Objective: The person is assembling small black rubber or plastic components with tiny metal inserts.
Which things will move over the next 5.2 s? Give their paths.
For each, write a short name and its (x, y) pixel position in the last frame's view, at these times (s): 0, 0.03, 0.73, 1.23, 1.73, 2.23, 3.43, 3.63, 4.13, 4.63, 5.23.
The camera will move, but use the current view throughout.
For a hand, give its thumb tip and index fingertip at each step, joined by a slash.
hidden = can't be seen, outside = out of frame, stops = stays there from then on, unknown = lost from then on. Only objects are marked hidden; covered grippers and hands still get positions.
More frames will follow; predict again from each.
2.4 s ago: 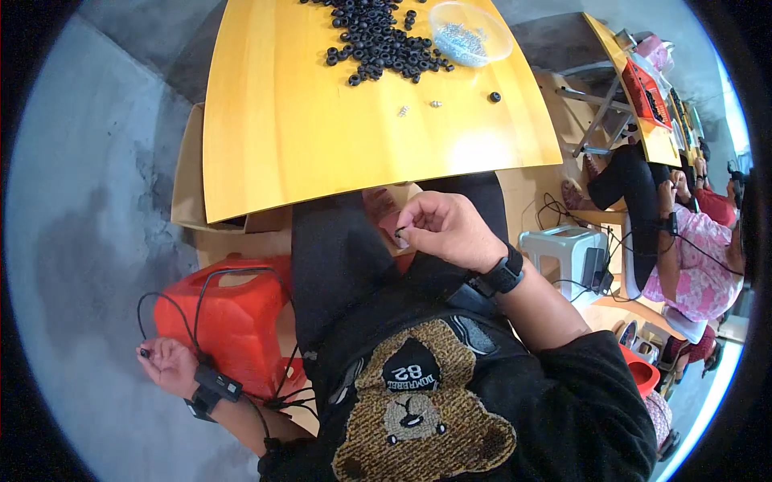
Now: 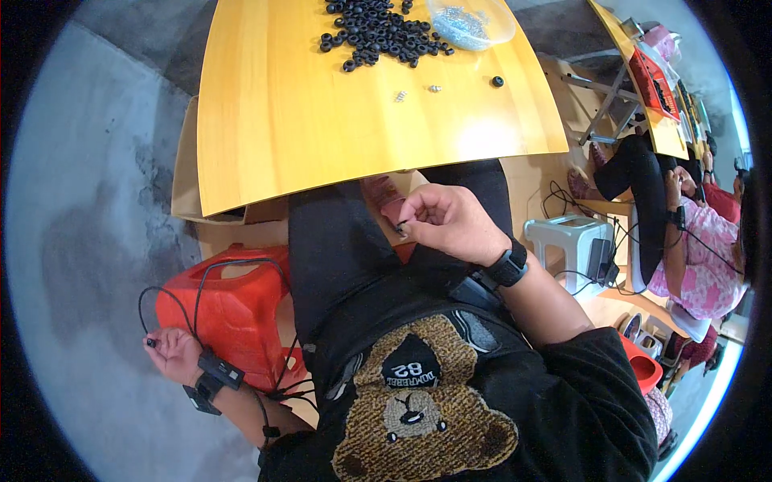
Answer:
black round plastic cap: (151, 343) (151, 344) (151, 347) (217, 245) (381, 195) (383, 200) (389, 201) (391, 201) stops
small black plastic plunger: (402, 225) (401, 225) (399, 225) (404, 215) (409, 202) (397, 198) (403, 199) (404, 202) stops
left hand: (147, 343)/(148, 337) (146, 345)/(148, 339) (146, 349)/(148, 342) (203, 245)/(210, 236) (364, 191)/(378, 180) (366, 199)/(377, 183) (380, 206)/(384, 185) (383, 207)/(387, 185) (380, 205)/(390, 183) (387, 205)/(391, 181) (387, 209)/(392, 185)
right hand: (406, 228)/(407, 223) (406, 228)/(407, 224) (405, 228)/(405, 224) (409, 218)/(409, 213) (415, 203)/(415, 193) (406, 203)/(404, 192) (410, 205)/(408, 194) (412, 207)/(410, 196) (414, 212)/(414, 200) stops

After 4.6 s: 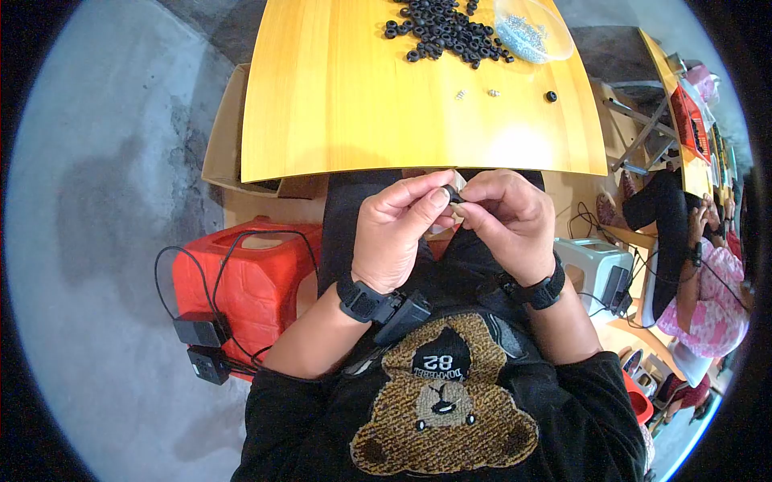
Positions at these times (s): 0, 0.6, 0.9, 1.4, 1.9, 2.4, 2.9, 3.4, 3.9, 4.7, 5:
black round plastic cap: (449, 193) (450, 196) (447, 200) (451, 212) (455, 215) (443, 190) (453, 204) hidden hidden (443, 199) (445, 198)
small black plastic plunger: (457, 199) (461, 201) (456, 206) (462, 219) (462, 225) (456, 187) (461, 175) (458, 187) (461, 199) stops
left hand: (441, 196)/(446, 174) (441, 200)/(448, 177) (442, 203)/(445, 174) (446, 212)/(428, 180) (447, 215)/(438, 185) (430, 188)/(441, 165) (442, 189)/(452, 186) (446, 194)/(450, 191) (452, 205)/(457, 203) (428, 188)/(442, 183) (434, 194)/(445, 181)
right hand: (464, 207)/(467, 198) (466, 212)/(469, 199) (461, 215)/(468, 207) (465, 228)/(457, 196) (453, 255)/(435, 211) (454, 198)/(444, 175) (470, 186)/(452, 160) (469, 202)/(454, 172) (469, 201)/(459, 191) (465, 207)/(464, 192) (462, 208)/(464, 197)

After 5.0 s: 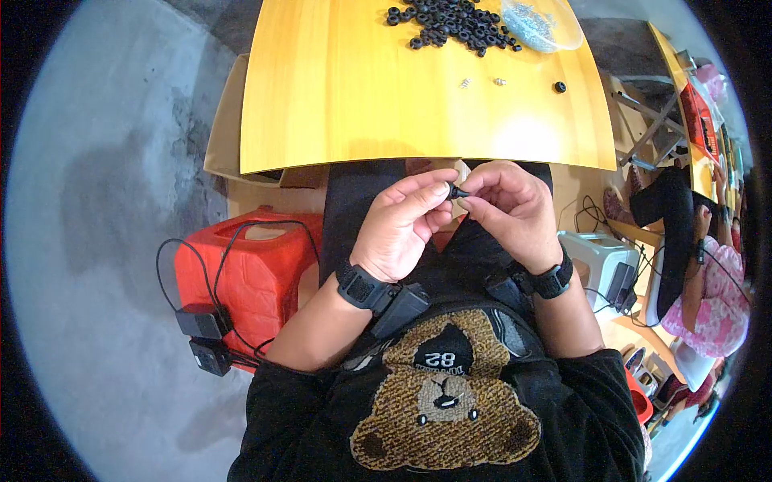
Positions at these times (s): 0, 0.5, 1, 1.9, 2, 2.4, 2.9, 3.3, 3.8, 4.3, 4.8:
black round plastic cap: (449, 190) hidden hidden (448, 187) (447, 186) (449, 188) (452, 194) (449, 192) (452, 207) (445, 210) (448, 214)
small black plastic plunger: (461, 193) (459, 202) (455, 195) (461, 187) (460, 186) (461, 189) (462, 200) (457, 199) (459, 214) hidden hidden
left hand: (436, 187)/(448, 173) (447, 201)/(445, 188) (444, 197)/(443, 187) (434, 184)/(445, 169) (434, 185)/(446, 169) (442, 190)/(448, 168) (440, 196)/(446, 179) (438, 196)/(443, 175) (442, 200)/(425, 175) (434, 210)/(433, 180) (438, 208)/(440, 188)
right hand: (466, 201)/(468, 190) (465, 210)/(463, 192) (463, 200)/(457, 190) (466, 192)/(468, 182) (465, 193)/(467, 184) (469, 200)/(474, 188) (471, 212)/(476, 199) (458, 209)/(467, 205) (457, 231)/(440, 189) (443, 232)/(436, 210) (442, 243)/(438, 219)

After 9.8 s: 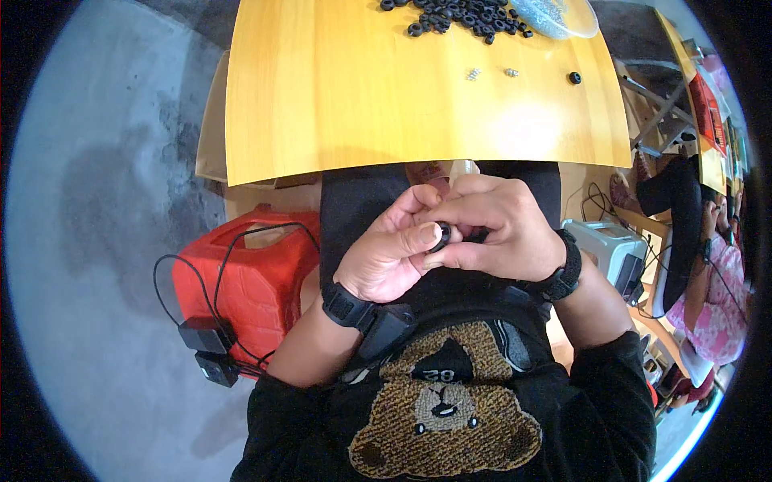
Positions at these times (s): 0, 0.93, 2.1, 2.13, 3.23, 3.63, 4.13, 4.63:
black round plastic cap: (440, 236) (442, 224) (435, 250) (434, 248) (414, 214) (410, 216) (421, 221) (418, 230)
left hand: (432, 233)/(437, 201) (429, 223)/(437, 197) (424, 235)/(427, 202) (426, 233)/(428, 200) (392, 194)/(416, 196) (396, 217)/(423, 192) (406, 216)/(431, 202) (401, 226)/(429, 213)
right hand: (440, 263)/(444, 231) (441, 251)/(438, 218) (445, 273)/(446, 244) (444, 271)/(444, 241) (432, 232)/(426, 202) (439, 236)/(434, 210) (443, 239)/(438, 212) (437, 247)/(431, 218)

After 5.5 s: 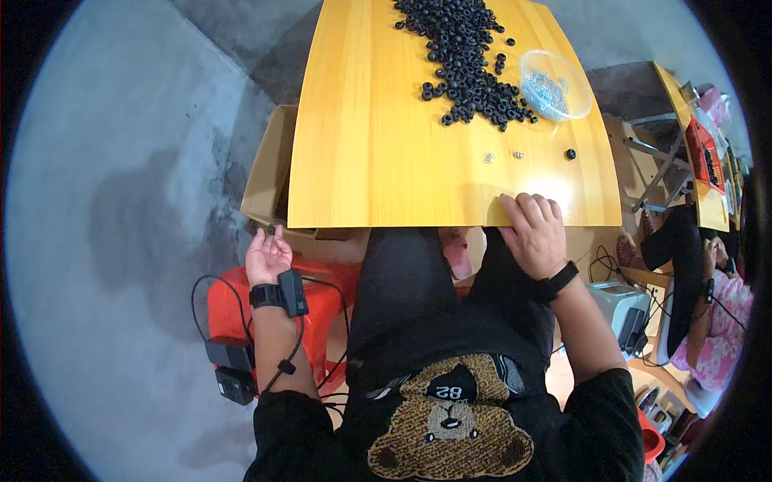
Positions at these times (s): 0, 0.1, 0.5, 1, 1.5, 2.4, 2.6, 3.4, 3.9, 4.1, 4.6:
black round plastic cap: (448, 119) (448, 119) (448, 119) (448, 119) (441, 135) (426, 170) (426, 169) (424, 167) (424, 166) (424, 165) (429, 169)
small metal spring: (489, 158) (489, 158) (489, 158) (489, 158) (489, 158) (489, 158) (489, 158) (489, 160) (501, 167) (504, 160) (502, 185)
left hand: (258, 229)/(267, 230) (258, 225)/(266, 225) (369, 152)/(373, 140) (442, 133)/(432, 118) (441, 154)/(439, 147) (420, 180)/(423, 169) stops
right hand: (511, 226)/(508, 195) (518, 226)/(514, 195) (503, 226)/(486, 199) (526, 238)/(507, 210) (544, 231)/(529, 201) (564, 231)/(549, 199) (576, 225)/(566, 193) (498, 168)/(495, 163) (509, 164)/(508, 160) (513, 166)/(513, 164) (509, 204)/(509, 198)

